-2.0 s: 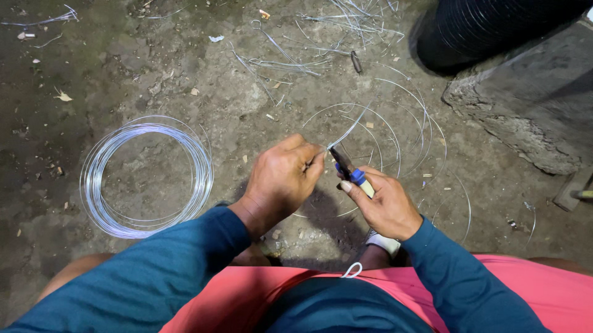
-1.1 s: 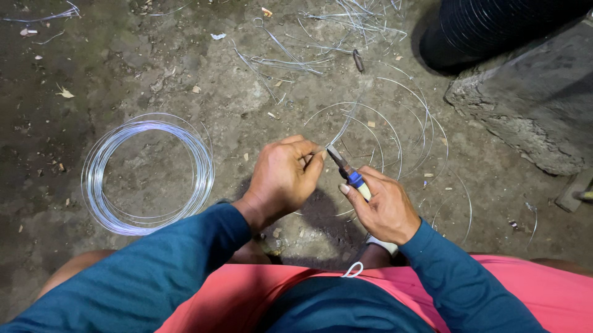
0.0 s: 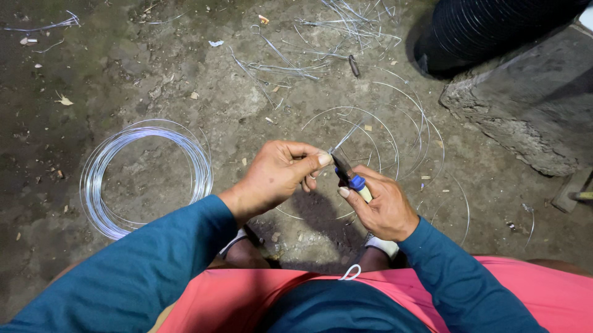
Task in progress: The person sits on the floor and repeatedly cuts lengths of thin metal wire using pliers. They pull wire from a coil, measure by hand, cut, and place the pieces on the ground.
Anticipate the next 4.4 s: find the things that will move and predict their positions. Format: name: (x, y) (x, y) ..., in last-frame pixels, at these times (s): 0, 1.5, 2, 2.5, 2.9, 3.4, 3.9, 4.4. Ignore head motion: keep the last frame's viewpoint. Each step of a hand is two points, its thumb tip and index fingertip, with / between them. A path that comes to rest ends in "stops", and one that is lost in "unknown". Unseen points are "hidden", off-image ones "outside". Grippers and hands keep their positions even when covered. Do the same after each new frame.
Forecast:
blue and cream handled pliers: (350, 178) (371, 164) (373, 164) (351, 164) (345, 163) (362, 170) (344, 180) (326, 224)
twisted wire bundle with hooked end: (344, 139) (341, 131) (365, 117) (350, 90) (357, 27) (325, 84) (288, 109) (271, 87)
left hand: (326, 160)/(330, 164) (329, 168)/(336, 165) (335, 175)/(342, 172) (322, 172)/(325, 171) (323, 169)/(326, 171) (324, 158)/(327, 157) (297, 143)/(295, 144) (271, 105)/(273, 105)
right hand: (343, 192)/(344, 188) (347, 185)/(365, 197) (348, 186)/(356, 182) (337, 190)/(340, 186) (342, 187)/(348, 182) (353, 195)/(371, 196) (330, 194)/(335, 200) (335, 236)/(343, 236)

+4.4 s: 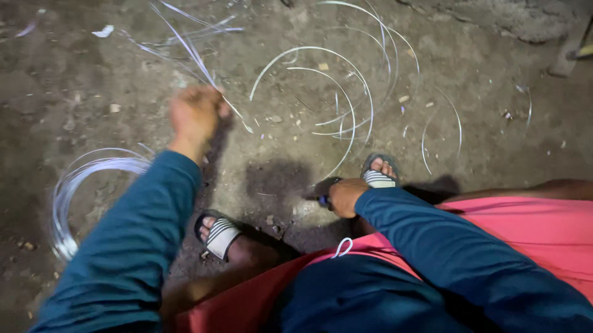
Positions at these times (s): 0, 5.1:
blue and cream handled pliers: (323, 200) (404, 171)
left hand: (215, 93)/(216, 93) (298, 189)/(298, 183)

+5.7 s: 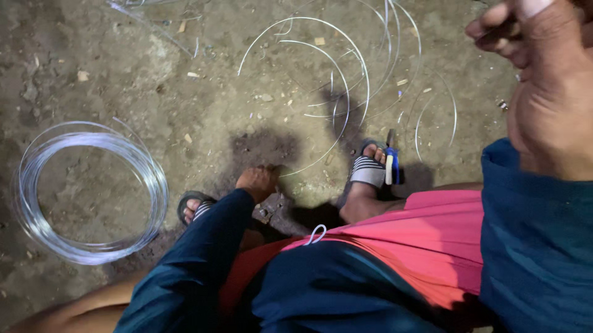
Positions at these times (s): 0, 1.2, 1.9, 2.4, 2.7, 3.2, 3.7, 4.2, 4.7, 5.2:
long thin cut wire strands: hidden (456, 88) (358, 61) (319, 73) (334, 65) (320, 89) (176, 90) outside (251, 117) (247, 83)
left hand: (277, 186)/(277, 171) (223, 157)/(219, 148) (52, 83)/outside (142, 72)/(153, 72) (80, 60)/(99, 45) (77, 43)/(101, 31) outside (88, 107)/(95, 76) (149, 68)/(164, 33) (137, 51)/(145, 26)
right hand: (538, 20)/(511, 34) outside/(500, 8) (375, 60)/(353, 64) (349, 78)/(330, 83) (344, 83)/(327, 89) (336, 96)/(321, 103) (284, 129)/(275, 148) (388, 11)/(368, 4) (287, 122)/(299, 138) (293, 117)/(289, 89)

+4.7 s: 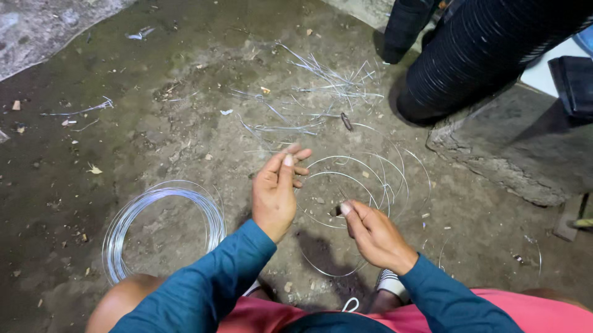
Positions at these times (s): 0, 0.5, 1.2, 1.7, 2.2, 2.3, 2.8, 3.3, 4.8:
long thin cut wire strands: (324, 199) (327, 181) (344, 174) (348, 184) (347, 183) (346, 184) (315, 181) (302, 186) (350, 184)
left hand: (288, 159)/(298, 147) (281, 151)/(287, 142) (329, 185)/(331, 173) (339, 194)/(344, 193) (341, 193)/(346, 188) (340, 193)/(345, 188) (314, 162)/(322, 163) (302, 145)/(308, 147) (285, 165)/(277, 150)
right hand: (344, 209)/(347, 224) (348, 208)/(348, 191) (353, 188)/(351, 174) (356, 186)/(365, 163) (354, 186)/(358, 166) (353, 185)/(355, 168) (323, 217)/(318, 207) (318, 224)/(316, 227) (367, 194)/(367, 197)

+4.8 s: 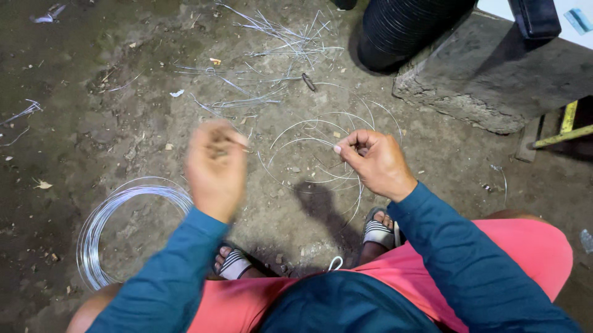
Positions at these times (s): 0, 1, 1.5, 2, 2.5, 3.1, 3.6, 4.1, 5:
long thin cut wire strands: (320, 143) (318, 166) (319, 168) (319, 174) (316, 176) (324, 187) (323, 191) (328, 191) (327, 212)
left hand: (242, 135)/(229, 120) (310, 165)/(312, 162) (309, 166)/(309, 164) (312, 176)/(310, 177) (319, 181)/(317, 195) (318, 191)/(316, 188) (318, 193)/(318, 202) (320, 196)/(317, 194) (321, 210)/(323, 219)
right hand: (338, 150)/(339, 153) (332, 164)/(324, 170) (327, 169)/(326, 175) (323, 176)/(321, 178) (335, 196)/(327, 183) (337, 186)/(335, 192) (339, 208)/(335, 196) (338, 190)/(338, 196) (340, 223)/(340, 214)

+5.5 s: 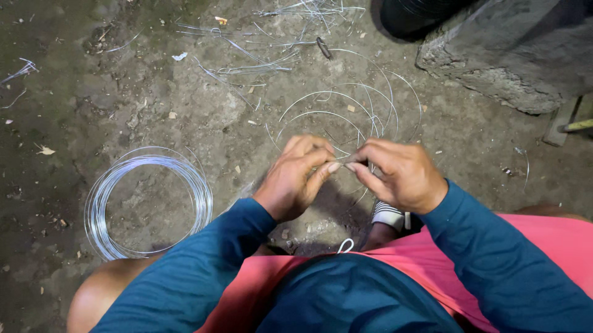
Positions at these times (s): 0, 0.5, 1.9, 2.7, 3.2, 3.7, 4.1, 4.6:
long thin cut wire strands: (343, 162) (360, 126) (344, 115) (353, 142) (356, 148) stops
left hand: (334, 167)/(331, 163) (292, 150)/(291, 149) (302, 154)/(312, 160) (324, 170)/(333, 180) (333, 175)/(347, 178) (333, 171)/(348, 175) (332, 173)/(344, 177) (329, 175)/(343, 180)
right hand: (353, 170)/(357, 162) (439, 108)/(440, 106) (394, 110)/(371, 107) (404, 95)/(385, 93) (417, 81)/(403, 83) (420, 77)/(437, 55) (423, 74)/(433, 51) (432, 69)/(434, 49)

